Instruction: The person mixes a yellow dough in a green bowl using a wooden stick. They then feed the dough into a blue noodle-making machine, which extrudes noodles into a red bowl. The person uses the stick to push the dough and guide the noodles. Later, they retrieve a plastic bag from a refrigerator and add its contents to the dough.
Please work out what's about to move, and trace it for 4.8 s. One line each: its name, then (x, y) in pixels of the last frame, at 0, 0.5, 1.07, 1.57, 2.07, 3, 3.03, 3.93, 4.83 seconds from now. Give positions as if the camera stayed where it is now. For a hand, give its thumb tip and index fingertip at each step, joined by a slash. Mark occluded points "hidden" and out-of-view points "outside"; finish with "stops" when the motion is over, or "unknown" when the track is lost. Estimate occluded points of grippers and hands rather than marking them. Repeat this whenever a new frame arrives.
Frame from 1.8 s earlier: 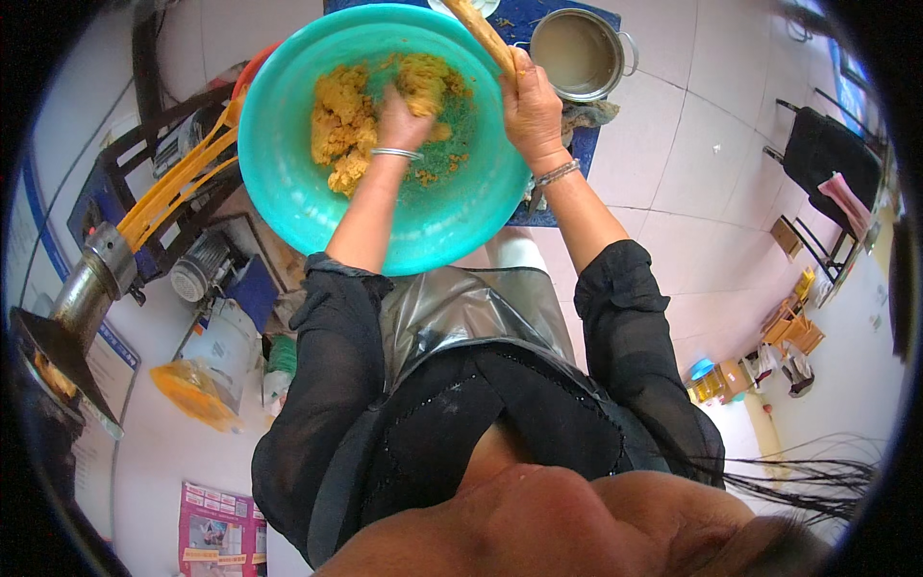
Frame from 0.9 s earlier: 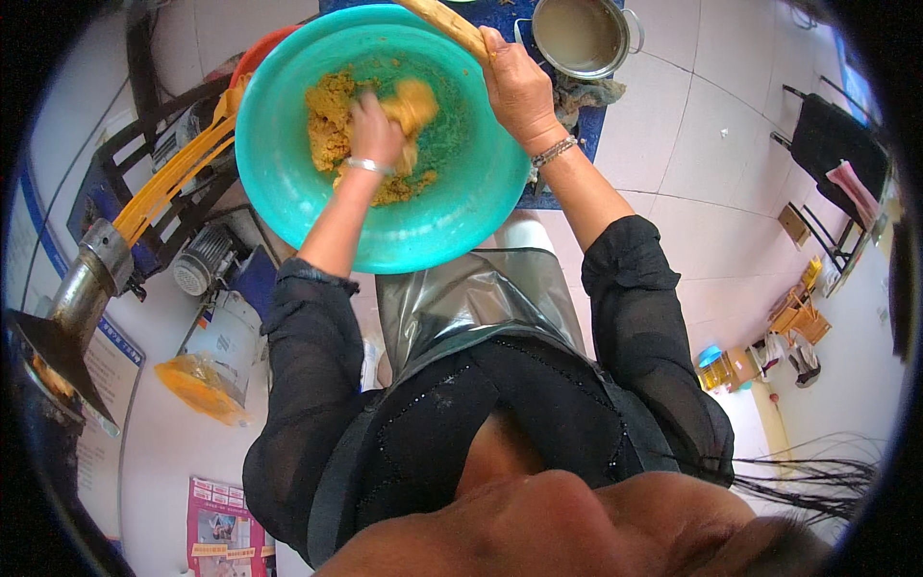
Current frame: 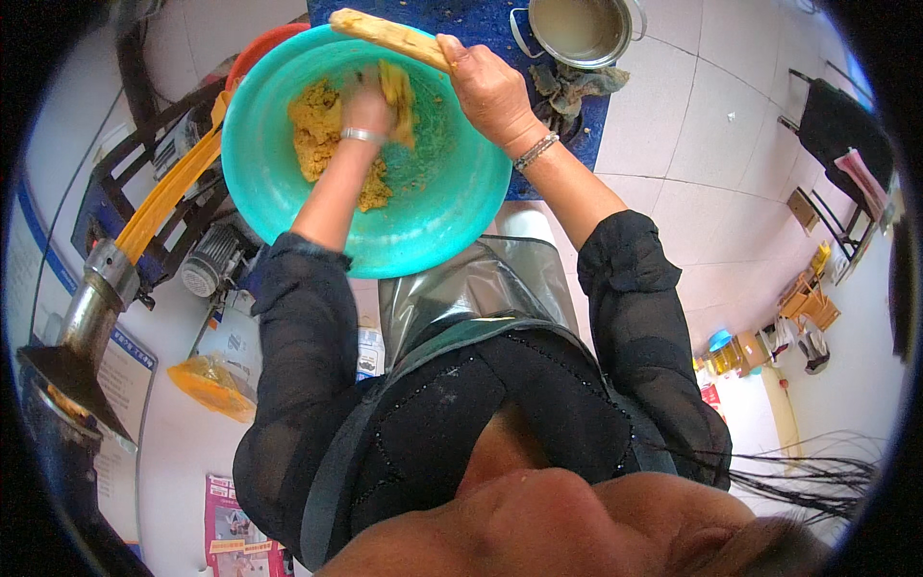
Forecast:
wooden stick: (402, 40) (386, 43) (389, 34) (386, 40) (375, 28) (408, 30) (409, 28) (369, 33) outside
green plastic bowl: (368, 147) (383, 162) (385, 158) (388, 159) (384, 152) (391, 159) (391, 159) (386, 156) (380, 153)
lump of yellow dough: (395, 98) (451, 188) (470, 153) (459, 100) (459, 114) (472, 137) (473, 136) (395, 69) (411, 190)
left hand: (389, 93)/(374, 66) (439, 181)/(446, 165) (457, 149)/(454, 131) (467, 101)/(433, 77) (459, 84)/(436, 76) (488, 139)/(475, 109) (485, 145)/(474, 112) (416, 66)/(391, 67) (391, 190)/(435, 159)
right hand: (464, 67)/(446, 36) (453, 62)/(427, 37) (453, 57)/(432, 32) (452, 61)/(430, 34) (444, 52)/(422, 24) (447, 39)/(421, 13) (447, 39)/(421, 12) (442, 41)/(409, 17) (411, 52)/(399, 15)

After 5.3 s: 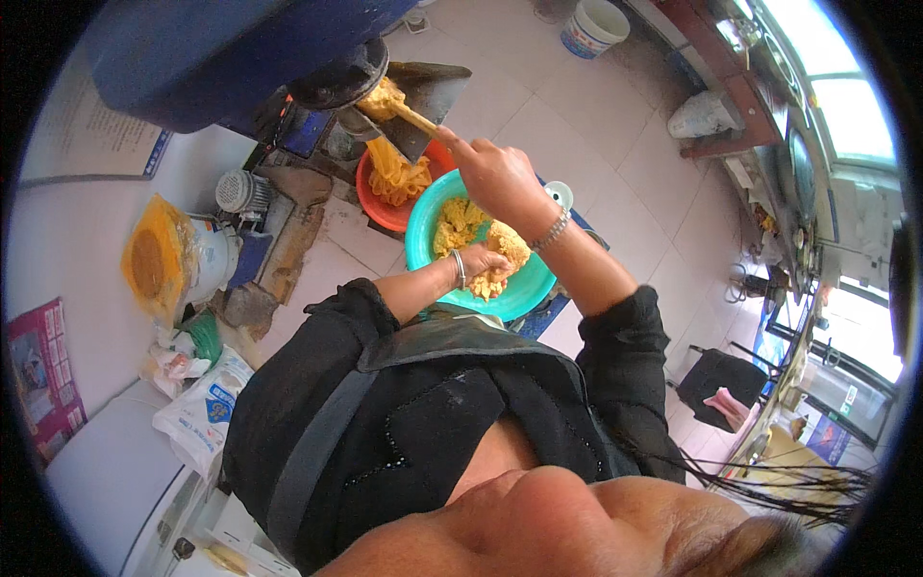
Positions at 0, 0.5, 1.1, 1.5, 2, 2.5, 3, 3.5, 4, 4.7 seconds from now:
wooden stick: (418, 120) (402, 108) (400, 103) (399, 101) (399, 99) (403, 95) (433, 114) (406, 108) (415, 112) (400, 113)
left hand: (509, 264)/(511, 267) (509, 249)/(512, 244) (509, 256)/(519, 241) (500, 238)/(531, 239) (513, 237)/(525, 232) (481, 209)/(517, 214) (504, 221)/(523, 217) (508, 227)/(515, 214) (506, 223)/(516, 217) (490, 209)/(505, 212)
right hand: (469, 168)/(447, 128) (441, 145)/(420, 110) (440, 137)/(417, 103) (439, 135)/(414, 99) (433, 127)/(411, 99) (431, 121)/(418, 93) (463, 135)/(448, 112) (445, 140)/(424, 110) (456, 142)/(433, 108) (442, 148)/(422, 111)

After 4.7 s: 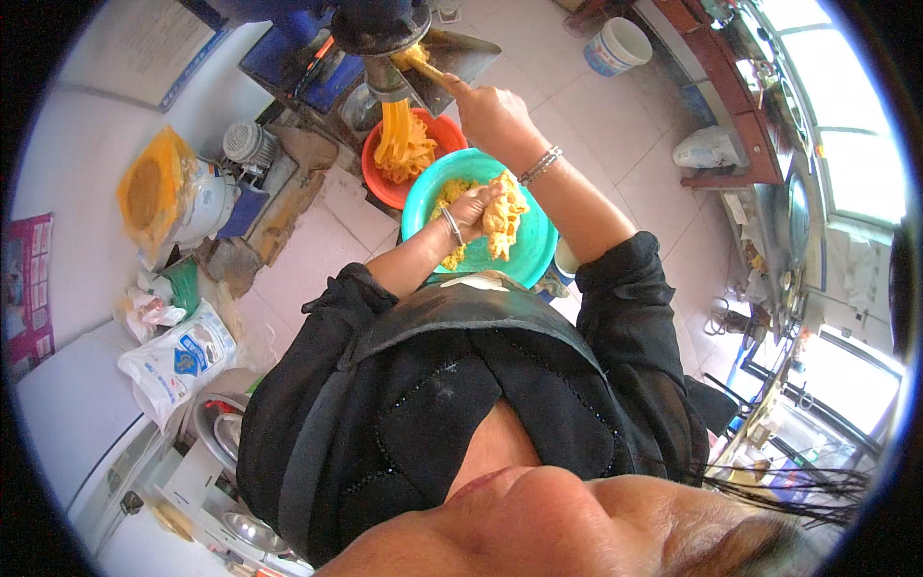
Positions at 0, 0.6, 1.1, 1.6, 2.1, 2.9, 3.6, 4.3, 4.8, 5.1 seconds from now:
wooden stick: (434, 74) (434, 64) (434, 66) (431, 61) (443, 56) (434, 62) (432, 72) (449, 59) (519, 60) (490, 57)
lump of yellow dough: (503, 215) (502, 218) (508, 219) (504, 221) (502, 216) (490, 214) (476, 210) (482, 170) (424, 68) (433, 57)
left hand: (498, 183)/(511, 189) (504, 208)/(520, 205) (508, 208)/(519, 199) (507, 220)/(516, 195) (497, 203)/(505, 195) (480, 195)/(495, 198) (482, 225)/(487, 205) (483, 186)/(493, 156) (442, 81)/(416, 51) (455, 66)/(439, 49)
right hand: (467, 113)/(455, 77) (459, 102)/(451, 71) (457, 102)/(452, 77) (450, 99)/(443, 68) (462, 89)/(459, 66) (459, 100)/(451, 64) (463, 107)/(453, 80) (474, 73)/(454, 58) (543, 76)/(533, 54) (524, 75)/(511, 56)

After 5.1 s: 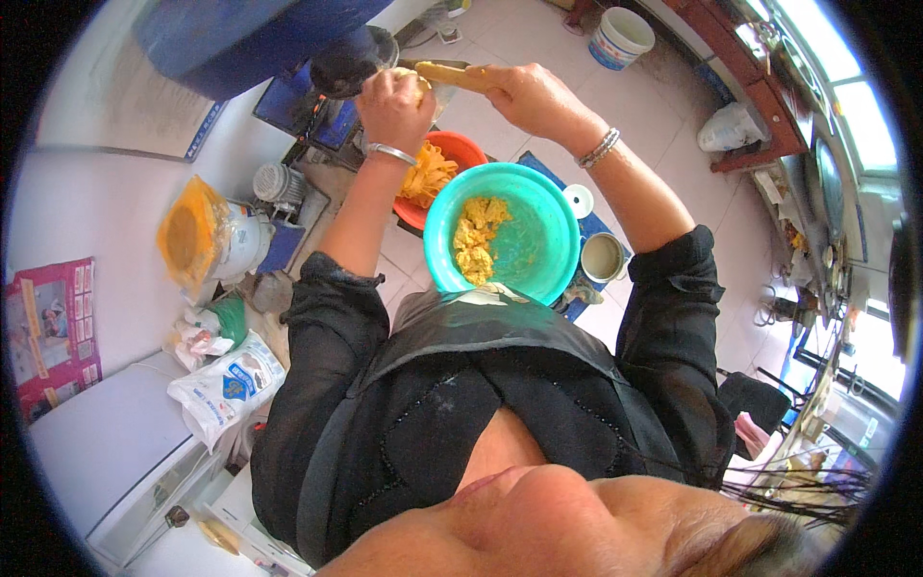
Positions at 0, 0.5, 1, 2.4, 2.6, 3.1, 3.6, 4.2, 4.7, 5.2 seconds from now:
wooden stick: (456, 76) (450, 71) (427, 77) (417, 74) (434, 69) (419, 77) (416, 75) (436, 81) (420, 71) (448, 61)
left hand: (432, 91)/(413, 78) (454, 123)/(429, 81) (462, 133)/(434, 92) (444, 109)/(424, 87) (439, 110)/(419, 86) (464, 154)/(436, 108) (462, 148)/(436, 104) (463, 143)/(438, 101) (458, 139)/(438, 100) (458, 114)/(442, 81)
right hand: (493, 87)/(477, 71) (491, 80)/(468, 69) (460, 82)/(426, 71) (445, 79)/(417, 72) (469, 70)/(444, 60) (446, 76)/(420, 73) (433, 74)/(414, 75) (456, 78)/(445, 75) (453, 83)/(444, 74) (484, 66)/(458, 54)

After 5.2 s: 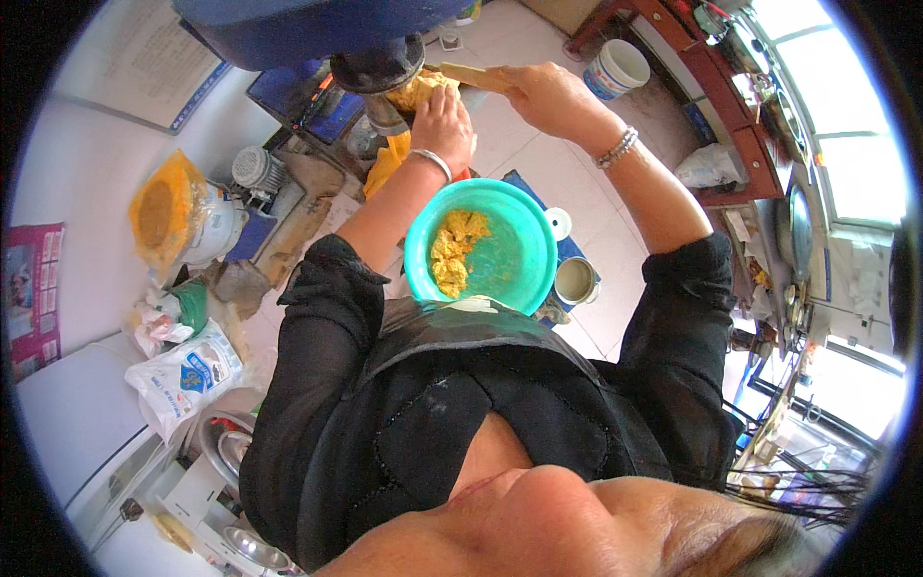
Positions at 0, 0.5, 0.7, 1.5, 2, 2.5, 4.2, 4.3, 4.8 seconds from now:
wooden stick: (476, 78) (458, 90) (448, 88) (453, 91) (446, 88) (452, 94) (430, 86) (429, 85) (447, 79)
lump of yellow dough: (423, 89) (423, 91) (421, 93) (420, 91) (416, 90) (414, 89) (405, 95) (404, 93) (416, 96)
left hand: (468, 130)/(459, 94) (455, 133)/(451, 108) (456, 134)/(453, 108) (455, 133)/(451, 114) (456, 129)/(454, 104) (454, 131)/(454, 110) (459, 135)/(454, 114) (459, 135)/(455, 115) (458, 137)/(455, 103)
right hand: (512, 91)/(486, 73) (492, 103)/(463, 83) (480, 101)/(452, 82) (475, 116)/(468, 99) (466, 109)/(456, 94) (490, 113)/(466, 90) (453, 106)/(445, 93) (449, 102)/(445, 92) (480, 96)/(462, 82)

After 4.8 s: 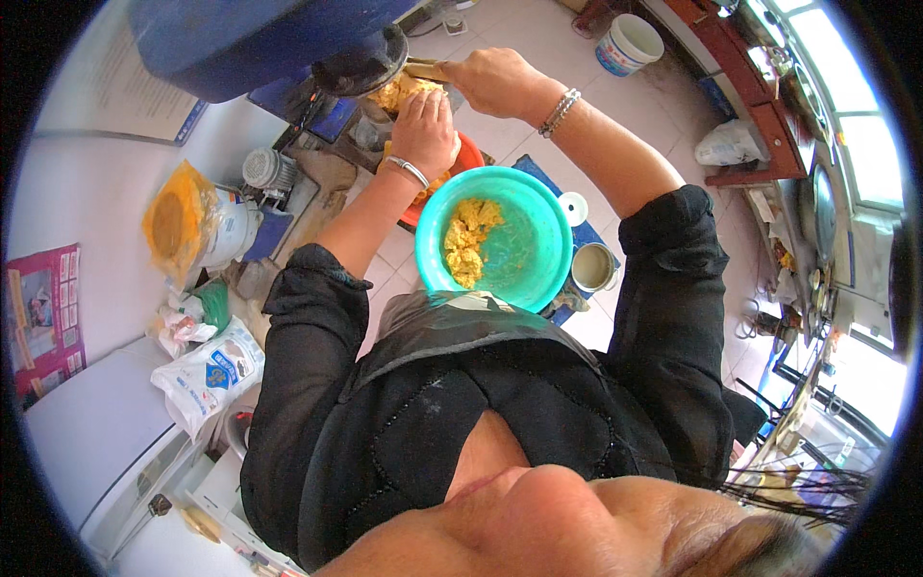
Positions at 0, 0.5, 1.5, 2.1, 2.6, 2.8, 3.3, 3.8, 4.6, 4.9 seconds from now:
wooden stick: (430, 71) (461, 67) (436, 82) (445, 77) (434, 77) (435, 78) (449, 78) (427, 80) (422, 81) (446, 81)
left hand: (452, 128)/(444, 94) (458, 122)/(438, 85) (438, 129)/(420, 93) (462, 143)/(444, 95) (451, 150)/(422, 105) (451, 153)/(419, 106) (455, 130)/(423, 95) (396, 116)/(369, 89) (425, 115)/(385, 92) (417, 127)/(384, 93)
right hand: (466, 85)/(446, 71) (499, 79)/(475, 60) (470, 104)/(454, 89) (480, 93)/(457, 78) (457, 85)/(441, 73) (455, 85)/(437, 76) (484, 90)/(463, 74) (465, 101)/(447, 82) (446, 103)/(427, 81) (488, 106)/(463, 80)

